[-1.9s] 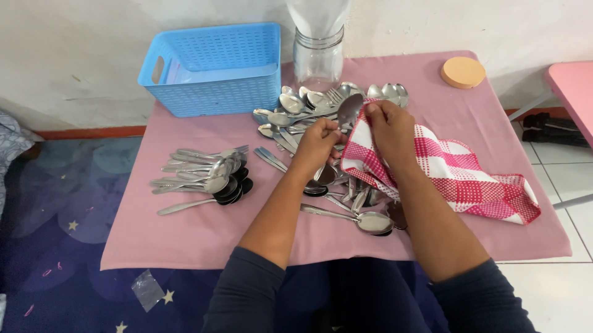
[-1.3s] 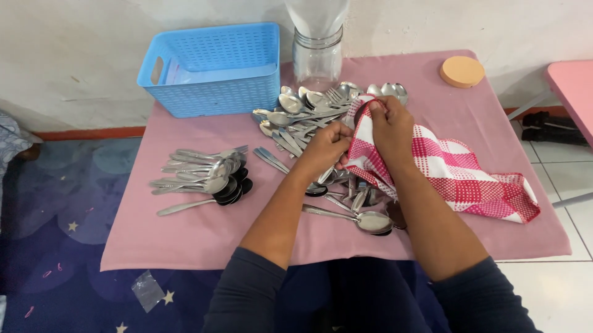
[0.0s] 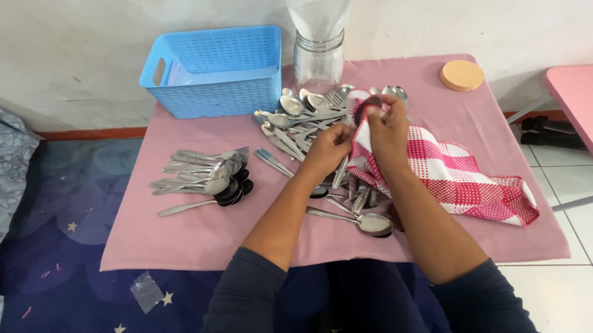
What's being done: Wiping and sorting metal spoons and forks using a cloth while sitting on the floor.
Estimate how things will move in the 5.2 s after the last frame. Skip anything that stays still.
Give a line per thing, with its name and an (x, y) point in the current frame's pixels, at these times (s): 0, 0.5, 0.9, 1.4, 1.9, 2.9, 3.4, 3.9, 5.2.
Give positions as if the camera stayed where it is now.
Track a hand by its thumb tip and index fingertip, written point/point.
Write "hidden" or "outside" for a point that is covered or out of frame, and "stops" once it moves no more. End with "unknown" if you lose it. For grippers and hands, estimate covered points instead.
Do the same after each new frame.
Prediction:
metal spoon: (353, 142) (342, 118) (309, 119) (314, 121) (343, 154) (255, 149) (186, 189) hidden (192, 184)
left hand: (356, 140)/(356, 138) (336, 119)/(336, 121) (308, 110)/(304, 111) (315, 115)/(313, 114) (350, 152)/(350, 146) (262, 159)/(262, 155) (194, 193)/(201, 193) (233, 163)/(235, 160) (333, 140)/(328, 124)
right hand: (370, 108)/(377, 95) (344, 126)/(344, 117) (329, 151)/(326, 135) (350, 127)/(354, 122) (359, 116)/(362, 108) (373, 108)/(370, 112) (372, 109)/(370, 117) (371, 110)/(368, 117) (372, 107)/(369, 106)

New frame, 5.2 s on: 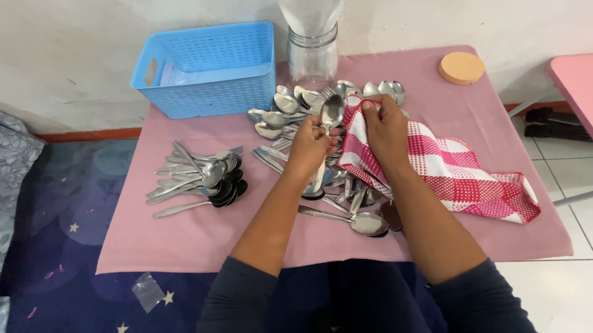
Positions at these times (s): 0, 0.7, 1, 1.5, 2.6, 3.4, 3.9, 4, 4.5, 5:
metal spoon: (325, 142) (339, 148) (343, 146) (344, 146) (343, 140) (353, 119) (366, 107) (367, 104) (342, 103) (323, 116)
left hand: (329, 137)/(324, 121) (340, 140)/(344, 136) (344, 142)/(349, 136) (344, 142)/(350, 134) (340, 139)/(346, 132) (351, 146)/(350, 144) (351, 150)/(351, 148) (349, 145)/(349, 145) (324, 122)/(330, 117) (320, 117)/(325, 120)
right hand: (368, 103)/(366, 102) (345, 119)/(358, 108) (362, 109)/(364, 109) (359, 108)/(362, 111) (346, 115)/(347, 109) (350, 116)/(356, 112) (362, 107)/(367, 106) (354, 110)/(361, 109) (330, 134)/(337, 123) (325, 148)/(328, 137)

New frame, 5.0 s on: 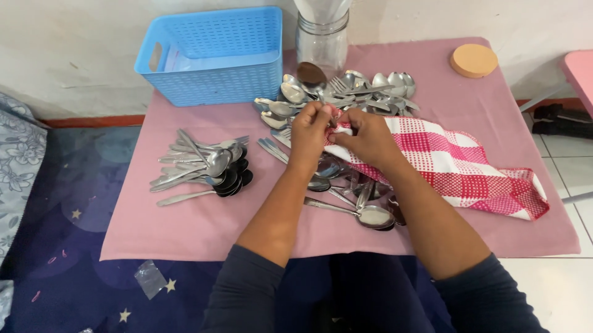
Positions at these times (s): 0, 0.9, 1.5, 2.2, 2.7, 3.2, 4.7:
metal spoon: (332, 106) (345, 140) (345, 145) (351, 147) (353, 148) (350, 141) (352, 140)
left hand: (328, 107)/(333, 111) (350, 139)/(350, 142) (351, 143)/(352, 146) (357, 148)/(354, 149) (358, 149)/(355, 152) (360, 142)/(356, 146) (357, 140)/(356, 144)
right hand: (332, 140)/(335, 129) (355, 112)/(362, 99) (346, 115)/(358, 100) (351, 112)/(367, 106) (367, 101)/(371, 104) (350, 117)/(362, 106) (358, 111)/(360, 112)

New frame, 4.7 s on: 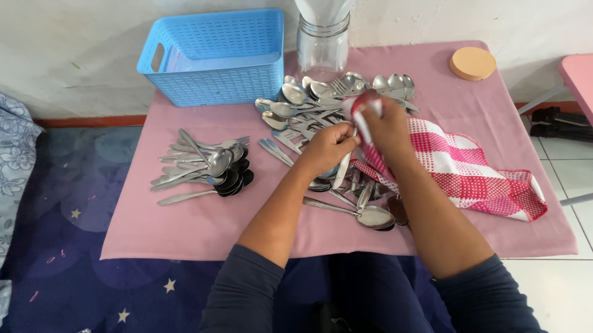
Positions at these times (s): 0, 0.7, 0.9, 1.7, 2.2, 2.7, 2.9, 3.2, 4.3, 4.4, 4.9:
metal spoon: (351, 142) (355, 112) (356, 117) (350, 134) (340, 133) (217, 149) (196, 171) (185, 178) stops
metal spoon: hidden hidden hidden hidden hidden hidden hidden hidden (323, 110) (324, 112) (338, 119)
left hand: (356, 141)/(355, 146) (357, 136)/(350, 144) (359, 141)/(352, 147) (360, 141)/(360, 134) (344, 135)/(348, 135) (217, 136)/(231, 131) (197, 163)/(209, 157) (218, 145)/(224, 143) (316, 108)/(333, 107) (314, 108)/(333, 113) (345, 137)/(345, 135)
right hand: (357, 112)/(360, 113) (346, 117)/(349, 120) (351, 111)/(353, 117) (358, 109)/(360, 108) (411, 82)/(404, 99) (392, 87)/(390, 103) (390, 89)/(389, 105) (390, 89)/(388, 105) (388, 91)/(386, 106) (390, 90)/(387, 105) (394, 92)/(387, 103)

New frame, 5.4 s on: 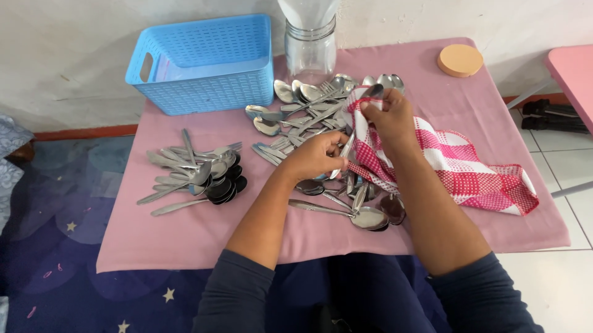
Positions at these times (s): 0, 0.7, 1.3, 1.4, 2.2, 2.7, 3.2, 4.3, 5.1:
metal spoon: (353, 134) (344, 151) (348, 147) (351, 146) (347, 120) (351, 96) (364, 122) (349, 145) (326, 143)
left hand: (343, 163)/(351, 145) (348, 156)/(350, 161) (350, 154)/(352, 158) (350, 153)/(352, 157) (346, 138)/(344, 144) (341, 139)/(340, 146) (350, 162)/(348, 165) (349, 153)/(350, 158) (333, 148)/(333, 149)
right hand: (363, 105)/(371, 98) (377, 92)/(384, 94) (368, 98)/(366, 103) (376, 95)/(369, 103) (343, 109)/(347, 115) (331, 121)/(336, 117) (375, 93)/(374, 102) (361, 101)/(368, 98) (372, 94)/(375, 100)

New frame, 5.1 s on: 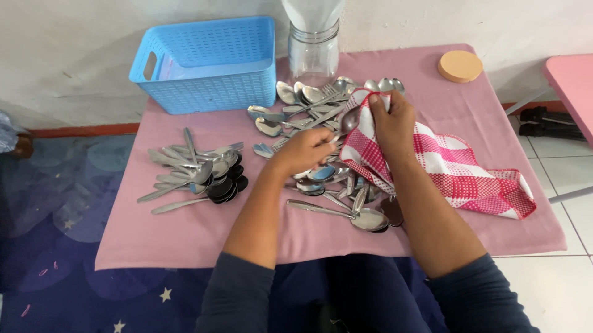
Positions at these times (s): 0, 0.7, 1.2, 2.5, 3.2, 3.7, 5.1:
red and white checkered cloth: (430, 165) (430, 164) (429, 163) (435, 145) (435, 156) (433, 162) (432, 164)
metal spoon: (326, 145) (186, 158) hidden hidden hidden hidden hidden
metal spoon: hidden hidden hidden (346, 150) (328, 141) (352, 128) (356, 139)
left hand: (333, 150)/(333, 151) (179, 160)/(188, 159) (191, 167)/(202, 151) (346, 197)/(358, 181) (325, 148)/(326, 123) (353, 149)/(353, 126) (353, 149)/(359, 144)
right hand: (373, 97)/(375, 103) (371, 98)/(373, 105) (372, 98)/(374, 104) (454, 70)/(446, 77) (402, 84)/(405, 83) (361, 109)/(371, 98) (381, 94)/(380, 95)

